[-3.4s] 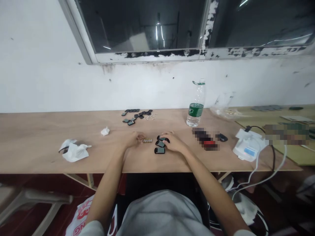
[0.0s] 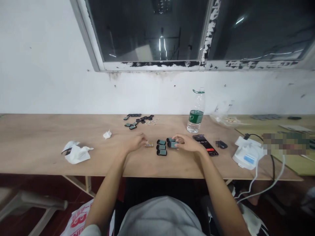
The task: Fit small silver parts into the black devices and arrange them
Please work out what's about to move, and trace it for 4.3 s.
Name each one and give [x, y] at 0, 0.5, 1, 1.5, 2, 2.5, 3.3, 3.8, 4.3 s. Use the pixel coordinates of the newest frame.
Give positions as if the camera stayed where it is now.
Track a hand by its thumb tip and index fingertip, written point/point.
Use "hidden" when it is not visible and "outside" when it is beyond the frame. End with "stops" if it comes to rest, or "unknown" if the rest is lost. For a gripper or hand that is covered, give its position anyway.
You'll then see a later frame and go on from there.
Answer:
black device with gray-green face: [172, 144] [165, 141] [165, 141] [165, 143] [175, 151] stops
black device with gray-green face: [162, 153] [162, 153] [162, 153] [162, 153] [162, 153] [162, 153] [160, 155] [159, 145] [161, 140]
small silver part: [146, 143] [159, 140] [160, 141] [161, 143] [171, 152] stops
left hand: [148, 142]/[146, 142] [159, 142]/[159, 140] [163, 144]/[162, 139] [163, 148]/[162, 142] [149, 147]/[149, 140] [145, 149]/[146, 144] [144, 149]/[145, 146] [154, 146]/[155, 143] [158, 142]/[158, 142]
right hand: [174, 147]/[173, 142] [164, 141]/[163, 138] [165, 142]/[163, 139] [166, 144]/[163, 142] [176, 149]/[176, 149] [173, 147]/[173, 148] [164, 158]/[166, 153] [160, 147]/[159, 144] [161, 140]/[163, 139]

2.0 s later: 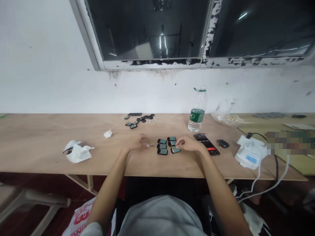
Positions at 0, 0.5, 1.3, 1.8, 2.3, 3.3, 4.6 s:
black device with gray-green face: [162, 151] [162, 151] [161, 155] [159, 145] [162, 139] [163, 148] [164, 153]
black device with gray-green face: [172, 144] [172, 144] hidden hidden hidden [172, 142] [179, 143]
left hand: [150, 146]/[149, 139] [146, 148]/[147, 143] [145, 148]/[145, 145] [155, 145]/[156, 143] [158, 141]/[159, 141] [162, 153]/[160, 148] unknown
right hand: [177, 148]/[176, 148] [174, 146]/[174, 148] [165, 158]/[167, 152] [161, 146]/[160, 143] [162, 140]/[163, 138] [171, 139]/[168, 140] [180, 146]/[181, 145]

